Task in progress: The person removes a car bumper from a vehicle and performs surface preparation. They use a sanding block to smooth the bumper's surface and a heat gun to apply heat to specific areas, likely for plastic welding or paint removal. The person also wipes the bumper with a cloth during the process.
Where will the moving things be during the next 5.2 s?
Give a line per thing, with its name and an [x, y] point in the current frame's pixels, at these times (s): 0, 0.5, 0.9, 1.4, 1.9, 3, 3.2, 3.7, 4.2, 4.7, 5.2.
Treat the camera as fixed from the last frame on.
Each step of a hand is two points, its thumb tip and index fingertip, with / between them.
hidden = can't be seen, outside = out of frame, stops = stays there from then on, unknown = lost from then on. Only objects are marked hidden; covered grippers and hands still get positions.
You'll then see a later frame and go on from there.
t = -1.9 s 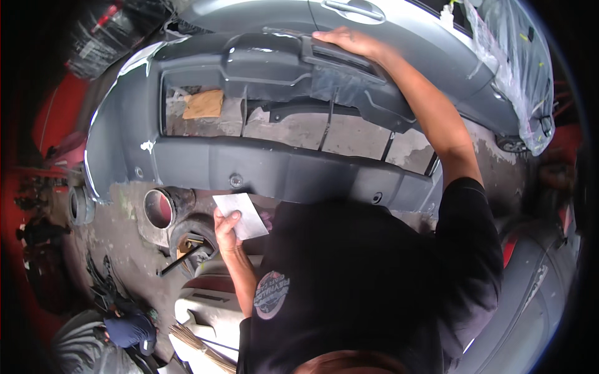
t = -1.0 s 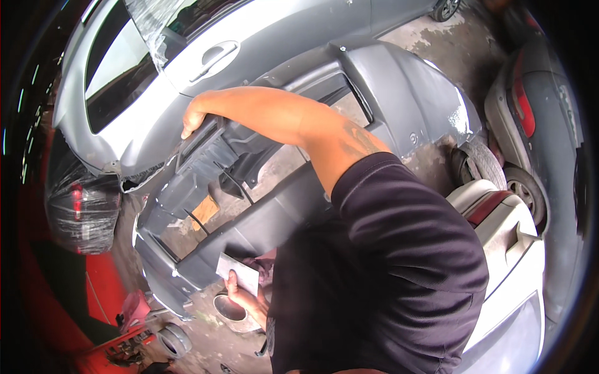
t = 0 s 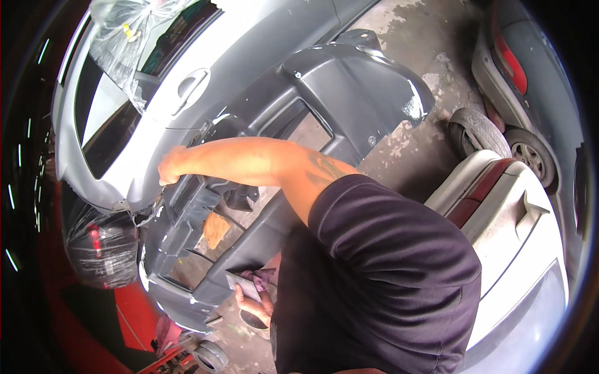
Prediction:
gray car bumper with filler patches: [257, 192] [250, 185] [237, 195] [228, 208] [245, 227] [243, 238] [247, 224] [259, 186] [266, 173] [276, 191] [283, 199]
sandpaper sheet: [243, 285] [246, 271] [252, 273] [255, 271] hidden [269, 261] [266, 255] [269, 251] [269, 246] [279, 245] [292, 241]
purple cloth: [264, 279] [260, 262] [259, 260] [257, 261] hidden [276, 249] [267, 242] [273, 238] [271, 234] [282, 234] [294, 232]
left hand: [237, 286]/[242, 275] [242, 273]/[245, 262] [248, 271]/[251, 262] [247, 273]/[249, 264] [249, 271]/[250, 263] [257, 263]/[256, 249] [258, 260]/[260, 241] [262, 253]/[261, 237] [262, 249]/[263, 232] [271, 246]/[276, 231] [286, 243]/[292, 229]
right hand: [162, 183]/[168, 174] [165, 180]/[174, 172] [167, 185]/[184, 177] [179, 210]/[202, 198] [203, 241]/[216, 219] [224, 215]/[231, 198] [221, 195]/[230, 181] [225, 137]/[243, 125] [226, 131]/[244, 123] [238, 155]/[251, 146] [252, 168]/[265, 159]

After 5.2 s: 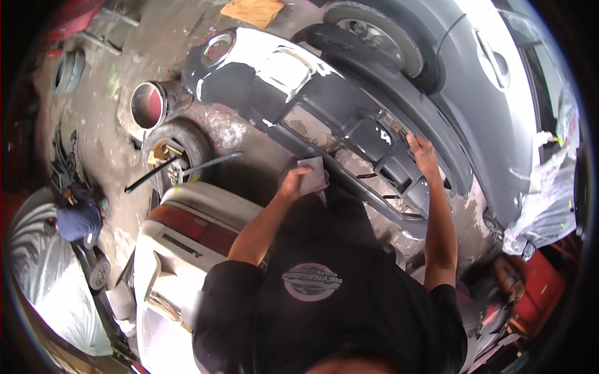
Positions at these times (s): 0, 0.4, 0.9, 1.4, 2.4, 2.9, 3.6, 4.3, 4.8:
gray car bumper with filler patches: [367, 164] [377, 151] [349, 66] [181, 129] [194, 306] [272, 310] [275, 338] [285, 322] [291, 345]
sandpaper sheet: [312, 175] [320, 173] [249, 168] [140, 318] outside outside outside outside outside
purple cloth: [326, 178] hidden hidden hidden hidden hidden outside outside outside
left hand: [309, 169]/[323, 168] [319, 168]/[323, 161] [243, 169]/[239, 151] [136, 325]/[123, 309] outside outside outside outside outside
right hand: [409, 135]/[412, 143] [416, 124]/[417, 135] [438, 34]/[426, 29] unknown

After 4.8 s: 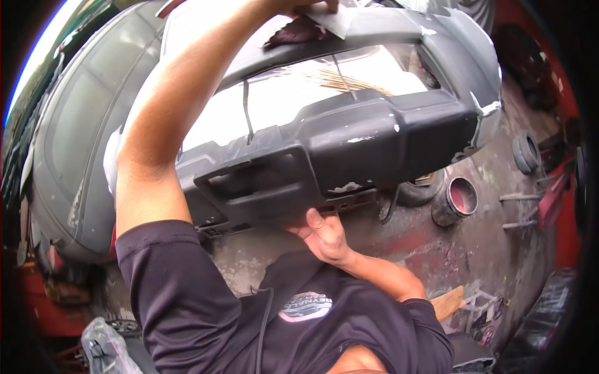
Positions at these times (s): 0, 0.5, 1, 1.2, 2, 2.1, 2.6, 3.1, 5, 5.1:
gray car bumper with filler patches: [276, 136] [297, 130] [306, 136] [318, 129] stops
sandpaper sheet: [328, 19] [337, 52] [329, 63] [324, 53] [309, 125] [333, 134] [448, 190] [421, 198] [454, 207] [459, 211]
purple cloth: [297, 33] [313, 63] [306, 74] [307, 72] [324, 157] [347, 167] [459, 204] [433, 200] [447, 227] [448, 219]
left hand: [336, 17]/[346, 16] [343, 46]/[342, 48] [334, 57]/[334, 61] [333, 46]/[331, 50] [310, 104]/[309, 104] [331, 118]/[334, 119] [447, 179]/[440, 173] [422, 185]/[412, 179] [458, 199]/[461, 181] [458, 189]/[465, 167]
right hand: [322, 207]/[304, 190] [309, 185]/[297, 174] [308, 189]/[290, 189] [324, 190]/[305, 193] [434, 165]/[443, 153] [436, 155]/[447, 139] [453, 217]/[449, 182] [462, 171]/[467, 158] [455, 214]/[448, 203] [460, 216]/[454, 206]

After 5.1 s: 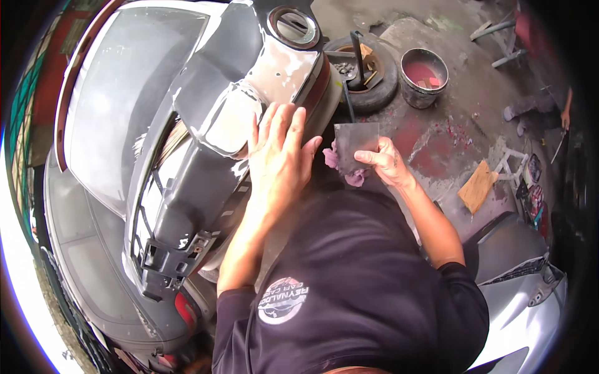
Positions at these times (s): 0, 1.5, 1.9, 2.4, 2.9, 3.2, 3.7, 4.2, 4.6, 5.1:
gray car bumper with filler patches: [187, 178] [187, 178] [188, 186] [185, 187] [186, 182] [195, 169] [199, 157] [186, 160] [276, 46] [276, 46]
sandpaper sheet: [357, 147] [409, 197] [364, 172] [364, 171] [365, 170] [365, 170] [394, 211] [385, 214] [412, 235] [417, 277]
purple cloth: [344, 170] [400, 213] [389, 164] [365, 91] [386, 172] [390, 201] [393, 232] [403, 258] [408, 275] [413, 292]
left hand: [314, 143]/[299, 110] [292, 111]/[295, 99] [253, 95]/[276, 74] [279, 103]/[295, 81] [262, 101]/[283, 82] [261, 94]/[281, 75] [272, 98]/[291, 81] [272, 99]/[287, 86] [340, 180]/[341, 179] [351, 192]/[347, 191]
right hand: [358, 155]/[347, 143] [410, 202]/[404, 194] [370, 170]/[363, 130] [324, 98]/[288, 67] [328, 110]/[309, 78] [358, 169]/[359, 143] [393, 212]/[407, 208] [387, 215]/[401, 208] [416, 238]/[421, 238] [410, 277]/[419, 275]

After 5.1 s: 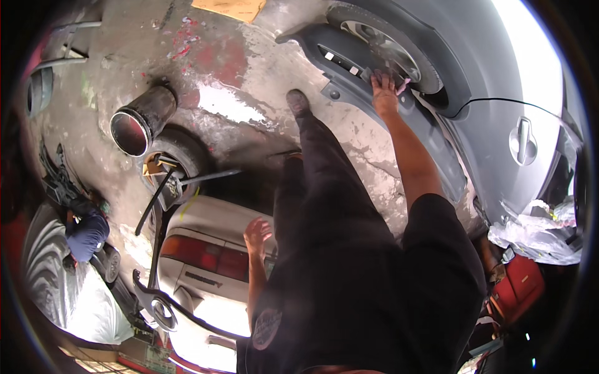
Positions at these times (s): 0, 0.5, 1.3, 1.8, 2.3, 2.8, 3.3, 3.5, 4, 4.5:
sandpaper sheet: [376, 79] [364, 76] hidden hidden hidden hidden hidden hidden hidden hidden
purple cloth: [401, 84] [382, 83] hidden hidden hidden hidden hidden hidden hidden hidden
left hand: [260, 222]/[262, 218] [241, 201]/[244, 198] [93, 111]/[99, 108] [105, 78]/[109, 77] outside outside outside unknown
right hand: [376, 91]/[373, 75] [360, 98]/[356, 78] outside unknown

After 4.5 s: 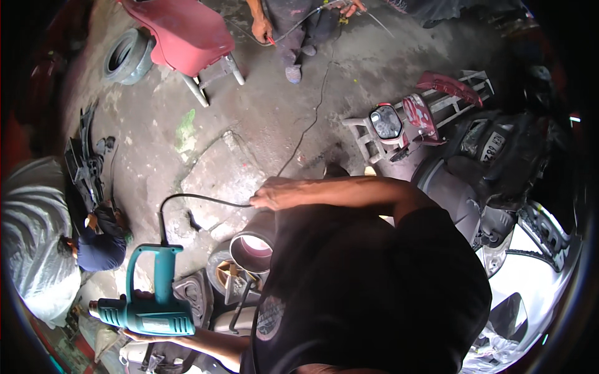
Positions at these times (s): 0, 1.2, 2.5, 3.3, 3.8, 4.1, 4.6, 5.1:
teal heat gun: [150, 309] [275, 336] [297, 363] [279, 353] [281, 349] [284, 350] [286, 344] [284, 351]
left hand: [132, 317]/[130, 286] outside/[278, 365] outside outside outside outside outside outside
right hand: [258, 206]/[261, 207] [296, 323]/[284, 324] [309, 361]/[294, 355] [296, 356]/[284, 348] [298, 353]/[283, 343] [301, 354]/[286, 344] [303, 348]/[289, 339] [303, 354]/[287, 343]

